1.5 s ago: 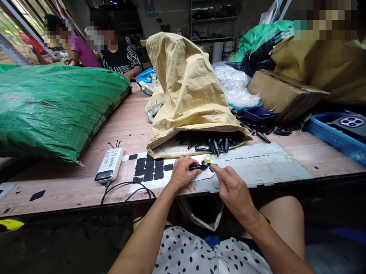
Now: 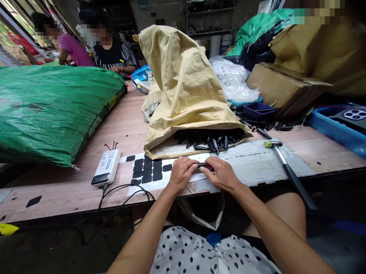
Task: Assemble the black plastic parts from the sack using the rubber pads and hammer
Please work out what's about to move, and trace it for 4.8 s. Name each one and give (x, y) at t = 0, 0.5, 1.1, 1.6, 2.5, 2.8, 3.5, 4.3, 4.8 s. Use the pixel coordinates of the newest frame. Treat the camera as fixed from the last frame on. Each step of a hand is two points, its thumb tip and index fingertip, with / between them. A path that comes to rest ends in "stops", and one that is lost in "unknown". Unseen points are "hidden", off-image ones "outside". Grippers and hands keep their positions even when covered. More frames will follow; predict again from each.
small hammer with yellow tip and black handle: (288, 169) (288, 169) (288, 169) (288, 169) (288, 169) (288, 169) (288, 169) (254, 170) (225, 185)
black plastic part: (201, 148) (201, 148) (201, 148) (201, 148) (201, 148) (201, 148) (198, 164) stops
left hand: (197, 165)/(200, 164) (197, 162)/(200, 165) (198, 170)/(198, 166) (198, 171)/(199, 167) (210, 219)/(206, 206) (209, 165)/(209, 163) (201, 164)/(199, 161) (198, 170)/(198, 165) (199, 169)/(199, 164)
right hand: (202, 168)/(206, 170) (202, 169)/(205, 169) (203, 170)/(204, 169) (202, 171)/(204, 169) (218, 160)/(213, 162) (220, 159)/(215, 163) (231, 156)/(228, 157) (251, 167)/(246, 158) (221, 181)/(210, 167)

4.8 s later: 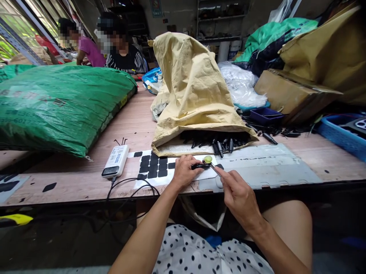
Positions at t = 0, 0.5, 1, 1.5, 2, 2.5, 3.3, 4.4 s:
small hammer with yellow tip and black handle: (229, 185) (278, 175) (292, 178) stops
left hand: (203, 169)/(203, 164) (201, 170)/(201, 165) (200, 170)/(201, 167) (202, 170)/(204, 166) (201, 170)/(204, 170) (206, 172)/(205, 168) (205, 173)/(204, 169) (207, 175)/(204, 172)
right hand: (225, 182)/(214, 167) (271, 170)/(270, 157) (222, 168)/(221, 159) (206, 168)/(208, 168) (206, 170)/(207, 171) (208, 174)/(207, 169) (206, 173)/(207, 170) (205, 172)/(208, 176)

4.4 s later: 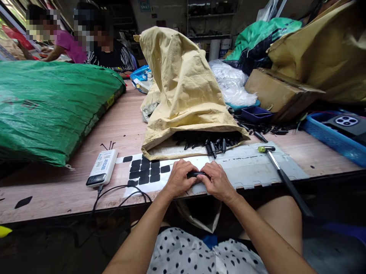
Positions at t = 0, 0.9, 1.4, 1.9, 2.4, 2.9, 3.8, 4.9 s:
small hammer with yellow tip and black handle: (282, 174) (282, 174) (282, 174) (282, 174) (284, 174) (250, 177) (258, 178) (272, 177)
black plastic part: (197, 174) (209, 213) hidden hidden hidden hidden hidden hidden
black plastic part: (208, 148) (208, 148) (208, 148) (207, 148) (198, 169) (198, 170) (197, 168) (192, 169)
left hand: (201, 177)/(198, 174) (215, 216)/(214, 212) (215, 220)/(213, 218) (210, 150)/(206, 153) (196, 174)/(195, 171) (198, 174)/(197, 169) stops
right hand: (199, 174)/(203, 178) (222, 164)/(213, 163) (221, 164)/(212, 165) (267, 176)/(260, 171) (278, 169)/(280, 169) (248, 176)/(246, 163) (252, 175)/(248, 161) (200, 171)/(197, 166)

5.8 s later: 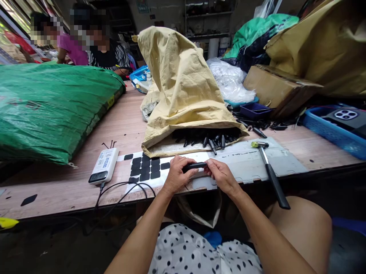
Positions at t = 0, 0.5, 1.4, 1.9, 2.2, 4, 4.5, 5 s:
small hammer with yellow tip and black handle: (270, 170) (270, 170) (270, 170) (270, 170) (270, 170) (241, 179) (222, 186) (261, 173)
black plastic part: (195, 166) (194, 167) (195, 168) (195, 170) (212, 203) hidden hidden hidden
black plastic part: (212, 146) (212, 146) (212, 146) (212, 146) (212, 146) (197, 166) stops
left hand: (197, 169)/(197, 164) (197, 170)/(197, 166) (197, 171)/(196, 168) (196, 170)/(195, 169) (212, 204)/(211, 205) (200, 170)/(199, 166) stops
right hand: (208, 160)/(205, 171) (204, 165)/(204, 172) (198, 174)/(202, 174) (200, 173)/(203, 178) (235, 160)/(224, 160) (234, 176)/(236, 162) (216, 184)/(209, 166) (253, 169)/(251, 156)

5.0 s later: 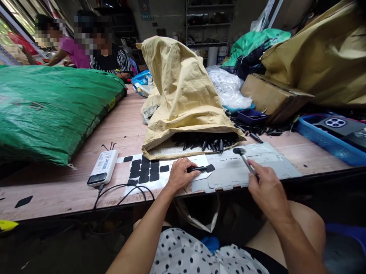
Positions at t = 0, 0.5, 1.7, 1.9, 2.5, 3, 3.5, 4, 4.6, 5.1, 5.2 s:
small hammer with yellow tip and black handle: (257, 177) (273, 174) stops
right hand: (250, 173)/(248, 160) (210, 171)/(208, 162) (200, 171)/(201, 171) (200, 170)/(202, 172) (199, 172)/(201, 170) (200, 170)/(202, 171) (201, 171)/(202, 168) (200, 170)/(202, 173) (200, 173)/(204, 170) (199, 172)/(203, 170) (200, 170)/(204, 171)

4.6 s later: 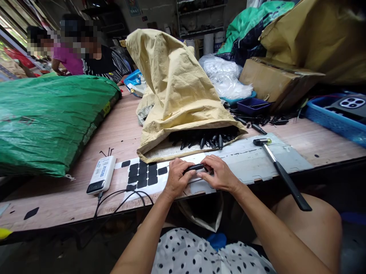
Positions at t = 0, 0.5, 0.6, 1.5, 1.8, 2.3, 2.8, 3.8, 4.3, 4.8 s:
small hammer with yellow tip and black handle: (279, 168) (279, 168) (279, 168) (279, 168) (279, 168) (279, 168) (279, 168) (284, 165) (228, 181) (220, 181)
black plastic part: (196, 167) (195, 168) (195, 168) (198, 169) (201, 181) hidden hidden hidden hidden hidden
left hand: (195, 169)/(196, 166) (197, 171)/(196, 168) (195, 170)/(196, 166) (197, 172)/(198, 169) (203, 188)/(207, 183) (213, 224)/(212, 213) (184, 143)/(182, 144) (199, 168)/(196, 163) stops
right hand: (198, 173)/(203, 169) (197, 173)/(202, 170) (197, 170)/(202, 171) (199, 172)/(200, 173) (230, 149)/(219, 152) (222, 150)/(216, 155) (218, 151)/(215, 156) (268, 152)/(274, 153) (219, 169)/(213, 159) (213, 171)/(205, 160)

